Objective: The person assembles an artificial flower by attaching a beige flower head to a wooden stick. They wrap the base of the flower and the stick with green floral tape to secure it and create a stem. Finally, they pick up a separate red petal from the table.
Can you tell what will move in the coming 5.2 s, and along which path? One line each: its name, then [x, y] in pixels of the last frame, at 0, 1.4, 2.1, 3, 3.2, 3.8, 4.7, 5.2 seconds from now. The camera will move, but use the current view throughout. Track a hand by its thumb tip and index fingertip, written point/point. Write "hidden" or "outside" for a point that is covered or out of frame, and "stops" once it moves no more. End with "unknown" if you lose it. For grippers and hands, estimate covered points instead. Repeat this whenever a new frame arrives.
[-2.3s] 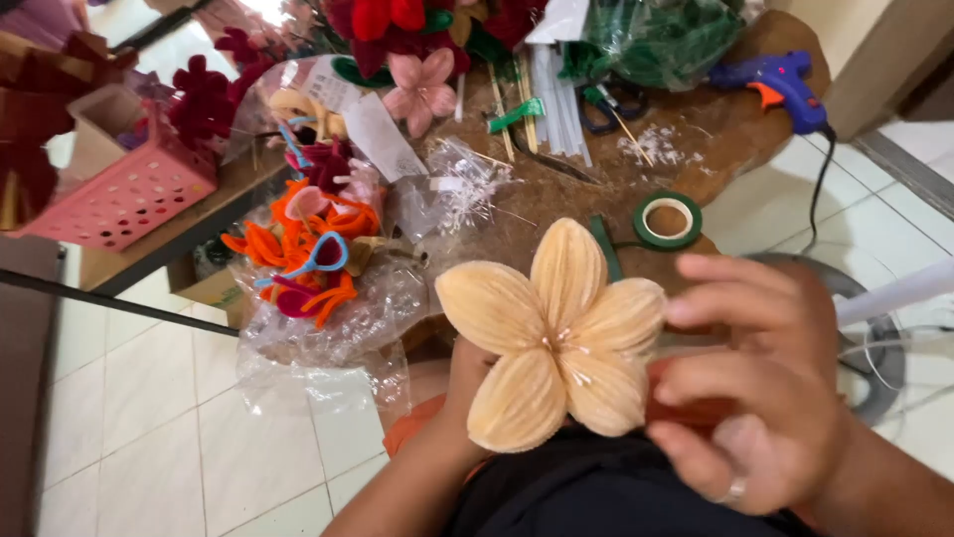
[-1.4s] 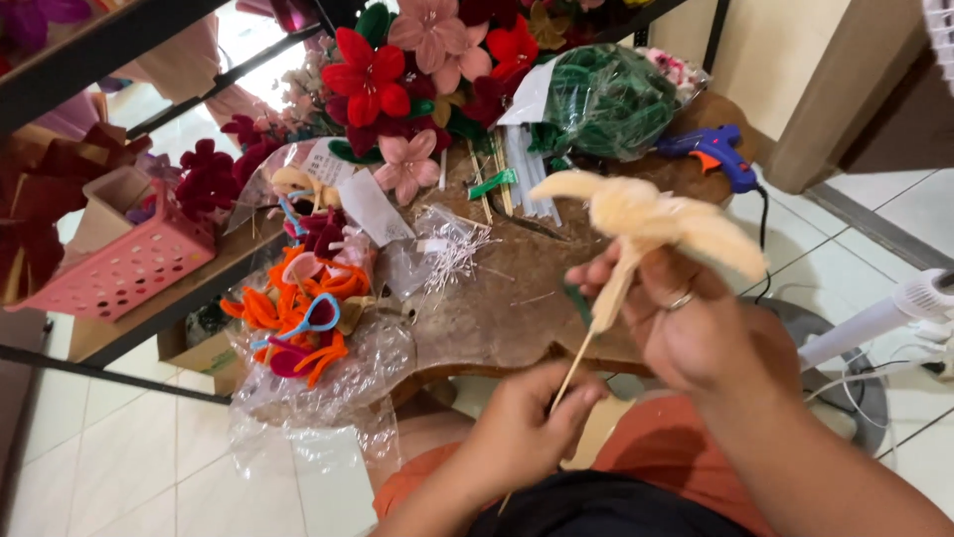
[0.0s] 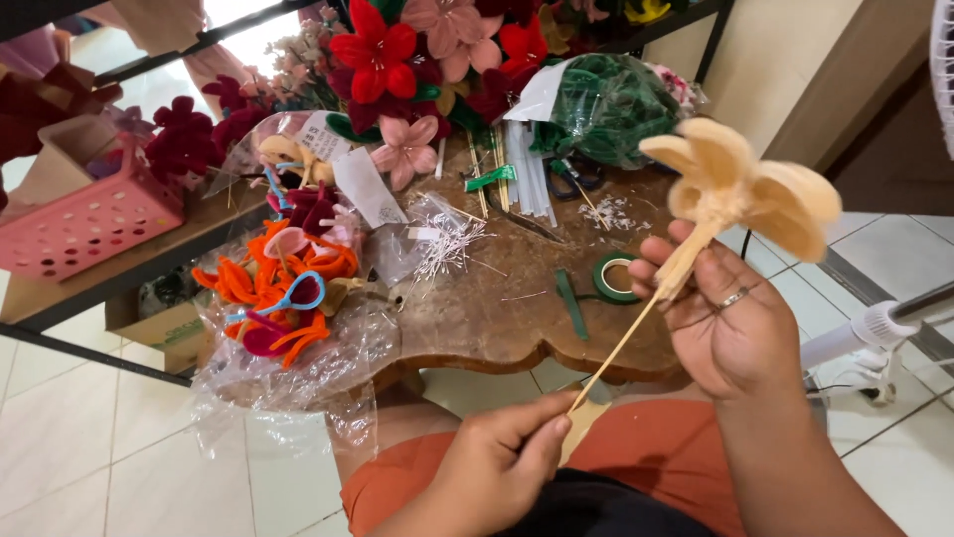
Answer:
beige flower on a wooden stick: [723, 206] [666, 252] [615, 233] [610, 234] [561, 214] [568, 349] [576, 349] [587, 344]
left hand: [564, 427]/[580, 398] [550, 409]/[551, 364] [600, 270]/[590, 274] [600, 251]/[593, 243] [569, 233]/[552, 216] [590, 409]/[592, 390] unknown
right hand: [702, 257]/[674, 231] [633, 322]/[606, 323] [682, 254]/[661, 237] [658, 260]/[650, 278] [684, 283]/[660, 299] [676, 463]/[635, 465] [591, 431]/[568, 406] [579, 428]/[577, 426]

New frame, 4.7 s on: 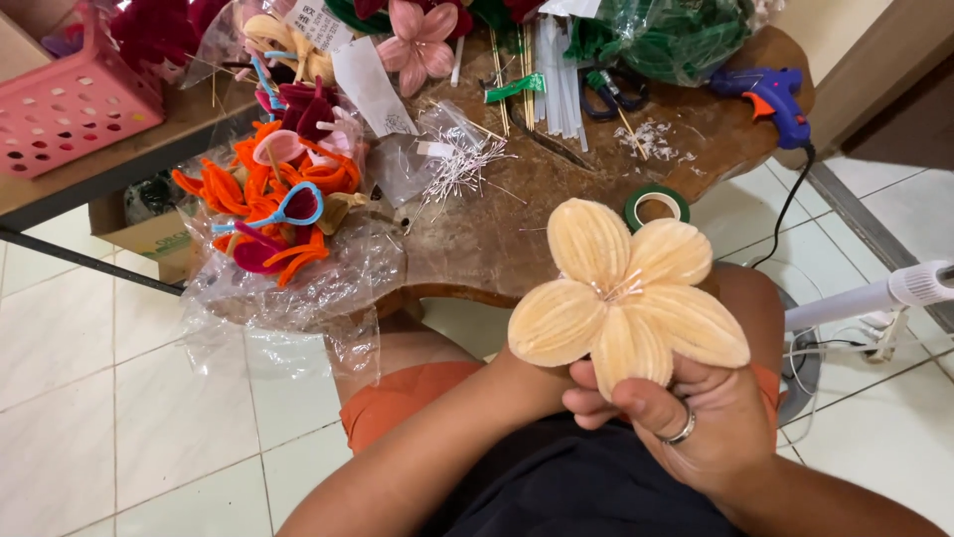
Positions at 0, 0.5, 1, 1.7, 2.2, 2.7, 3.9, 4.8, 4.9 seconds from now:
beige flower on a wooden stick: [616, 301] [628, 296] [595, 316] [595, 310] [595, 306] [612, 300] [590, 329] [609, 324] [614, 325]
right hand: [626, 394]/[599, 363] [611, 390]/[605, 385] [706, 474]/[603, 420] [718, 481]/[708, 486] [637, 419]/[595, 401] [635, 415]/[603, 400] [696, 436]/[609, 414] [630, 467]/[604, 443] [628, 479]/[603, 432]

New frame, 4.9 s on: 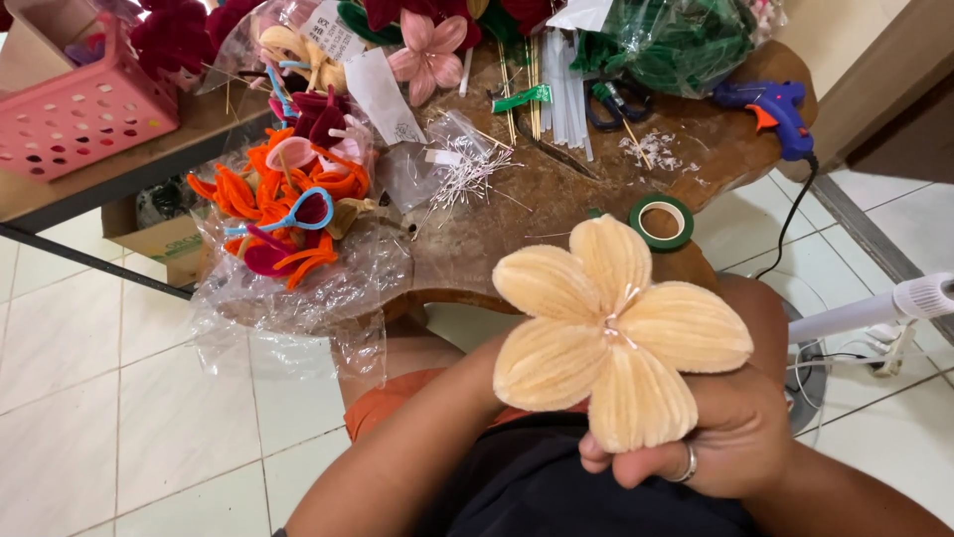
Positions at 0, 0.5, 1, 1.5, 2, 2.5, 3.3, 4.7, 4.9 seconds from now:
beige flower on a wooden stick: [613, 330] [603, 323] [595, 318] [605, 329] [615, 317] [588, 312] [626, 329] [561, 337] [566, 346]
right hand: [625, 479]/[601, 435] [706, 451]/[624, 459] [648, 427]/[589, 415] [600, 443]/[598, 427] [603, 453]/[604, 443] [769, 435]/[633, 422] [657, 467]/[608, 450] [615, 477]/[605, 445] [611, 410]/[704, 423]

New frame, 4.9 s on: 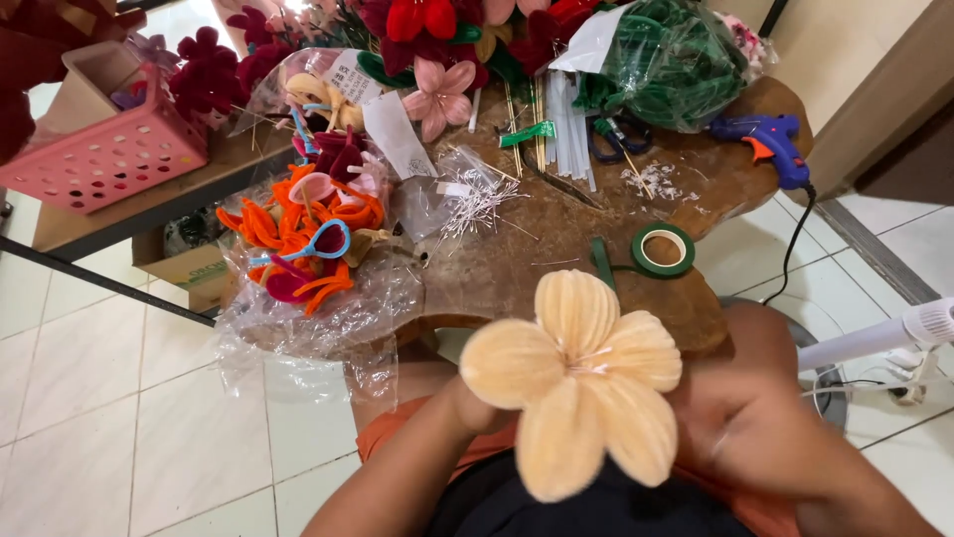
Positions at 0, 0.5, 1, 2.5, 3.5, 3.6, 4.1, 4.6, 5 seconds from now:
beige flower on a wooden stick: [575, 370] [601, 314] [552, 281] [640, 266] [651, 349] [652, 355] [632, 355] [682, 281] [592, 306]
left hand: [546, 371]/[571, 346] [578, 343]/[579, 331] [549, 312]/[562, 322] [611, 305]/[609, 310] [602, 357]/[609, 337] [603, 360]/[613, 338] [583, 361]/[599, 366] [603, 363]/[614, 375] [551, 357]/[563, 338]
right hand: [620, 433]/[711, 446] [836, 334]/[805, 335] [798, 360]/[788, 346] [621, 287]/[600, 289] [662, 282]/[611, 272] [663, 286]/[613, 274] [654, 301]/[610, 290] [659, 303]/[620, 291] [592, 372]/[585, 321]

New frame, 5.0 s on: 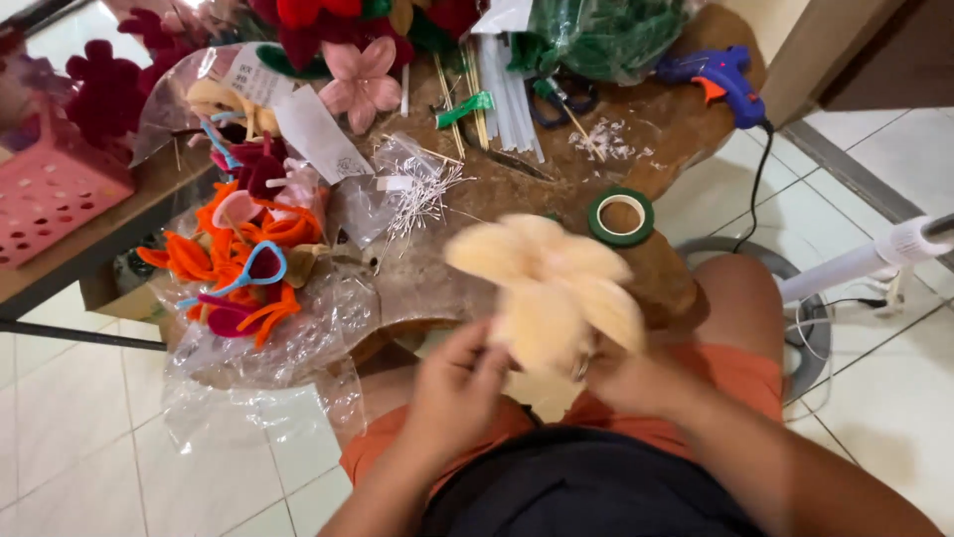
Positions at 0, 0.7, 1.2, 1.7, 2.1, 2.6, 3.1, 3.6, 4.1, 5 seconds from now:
beige flower on a wooden stick: [544, 286] [449, 275] [455, 263] [433, 260] [419, 263] [444, 235] [459, 226] [463, 194] [412, 282] [417, 287]
roll of green floral tape: [620, 218] [620, 218] [620, 218] [620, 218] [611, 209] [592, 222] [579, 235] [602, 220] [603, 219] [594, 230]
left hand: [506, 350]/[517, 327] [439, 328]/[453, 321] [445, 312]/[459, 301] [426, 317]/[440, 306] [404, 321]/[430, 303] [436, 303]/[454, 295] [460, 297]/[459, 279] [516, 298]/[513, 280] [454, 385]/[459, 376] [465, 387]/[466, 376]
right hand: [554, 354]/[542, 301] [727, 125]/[755, 87] [732, 129]/[746, 103] [609, 244]/[567, 241] [563, 266]/[556, 265] [616, 222]/[602, 208] [606, 261]/[594, 252] [622, 228]/[591, 219] [644, 243]/[615, 226] [519, 362]/[501, 318]

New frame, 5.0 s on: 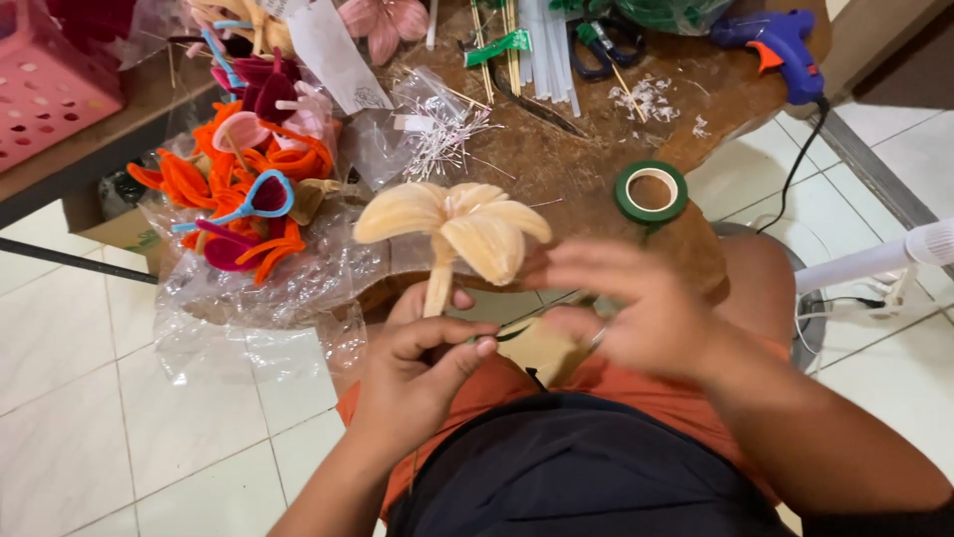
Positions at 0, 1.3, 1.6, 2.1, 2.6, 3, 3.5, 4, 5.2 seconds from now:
beige flower on a wooden stick: [450, 231] [569, 213] [582, 222] [621, 247] [610, 234] [611, 219] [609, 218] [621, 228] [613, 182]
left hand: [492, 344]/[495, 332] [526, 255]/[541, 260] [529, 249]/[539, 269] [565, 269]/[568, 287] [552, 280]/[552, 262] [560, 266]/[564, 250] [550, 250]/[555, 252] [561, 264]/[561, 269] [569, 239]/[571, 229]
right hand: [551, 323]/[537, 275] [540, 242]/[555, 270] [570, 262]/[588, 247] [587, 277]/[582, 253] [561, 259]/[580, 256] [576, 243]/[583, 278] [571, 239]/[580, 273] [579, 250]/[587, 282] [592, 223]/[593, 228]

